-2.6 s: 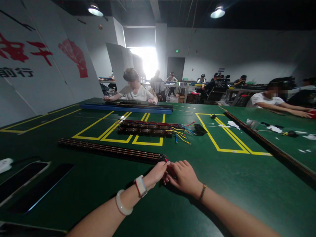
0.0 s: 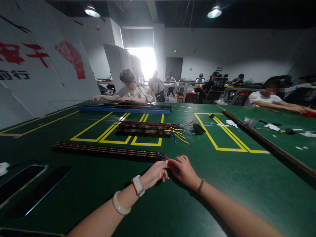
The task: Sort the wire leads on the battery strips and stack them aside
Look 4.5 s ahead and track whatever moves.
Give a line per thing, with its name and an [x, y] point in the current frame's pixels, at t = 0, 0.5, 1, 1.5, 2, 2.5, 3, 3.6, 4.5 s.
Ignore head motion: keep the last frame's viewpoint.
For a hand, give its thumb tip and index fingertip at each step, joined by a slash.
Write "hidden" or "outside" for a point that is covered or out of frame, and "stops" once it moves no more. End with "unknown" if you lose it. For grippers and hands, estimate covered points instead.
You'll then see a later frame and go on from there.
left hand: [170, 162]/[172, 165] [170, 160]/[170, 169] [170, 161]/[171, 170] [171, 162]/[174, 169] [172, 162]/[172, 170] [172, 165]/[171, 173] [170, 162]/[171, 166] [170, 160]/[172, 166] [170, 161]/[170, 168]
right hand: [172, 168]/[168, 162] [169, 174]/[167, 169] [171, 172]/[168, 165] [176, 160]/[171, 155] [176, 160]/[172, 154] [176, 161]/[172, 155] [171, 171]/[169, 159] [172, 171]/[167, 165] [174, 170]/[168, 161]

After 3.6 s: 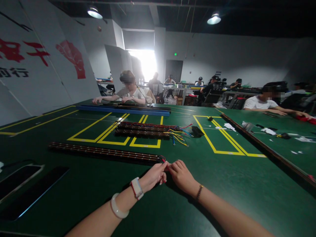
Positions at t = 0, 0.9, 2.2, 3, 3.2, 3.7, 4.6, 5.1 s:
long battery strip with red and blue leads: [105, 153] [105, 154] [106, 153] [105, 154] [105, 153] [106, 153] [149, 144] [157, 141]
left hand: [169, 162]/[171, 168] [169, 163]/[169, 170] [169, 164]/[171, 172] [167, 165]/[165, 174] [165, 163]/[164, 172] [155, 150]/[159, 150] [145, 144]/[145, 133] [154, 141]/[152, 132]
right hand: [170, 173]/[165, 168] [172, 173]/[167, 163] [173, 161]/[170, 157] [173, 163]/[170, 159] [168, 166]/[166, 156] [155, 163]/[159, 158] [193, 144]/[194, 141] [187, 132]/[188, 128]

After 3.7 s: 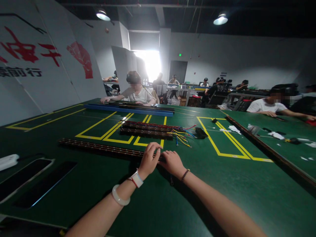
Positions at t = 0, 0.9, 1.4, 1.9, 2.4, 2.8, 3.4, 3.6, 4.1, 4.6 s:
long battery strip with red and blue leads: [112, 150] [152, 143] [160, 141] [159, 140] [165, 144] [177, 157] [214, 175] [226, 175] [228, 172] [232, 170]
bunch of battery strips with multicolored leads: [149, 130] [149, 130] [149, 130] [148, 128] [153, 130] [166, 137] [207, 150] [221, 152] [225, 152] [228, 151]
left hand: [159, 149]/[162, 150] [149, 143]/[148, 133] [157, 140]/[155, 131] [158, 141]/[155, 132] [162, 145]/[161, 134] [174, 157]/[176, 143] [211, 177]/[219, 162] [223, 179]/[228, 160] [198, 165]/[198, 159] [140, 148]/[142, 148]
right hand: [158, 162]/[162, 157] [196, 145]/[198, 142] [191, 133]/[191, 129] [163, 130]/[166, 125] [168, 134]/[170, 129] [185, 145]/[187, 138] [231, 170]/[239, 164] [246, 175]/[258, 171] [218, 168]/[221, 157] [218, 162]/[222, 155]

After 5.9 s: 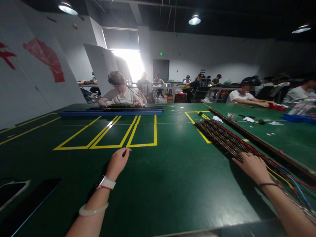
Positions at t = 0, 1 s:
bunch of battery strips with multicolored leads: [226, 135] [219, 133]

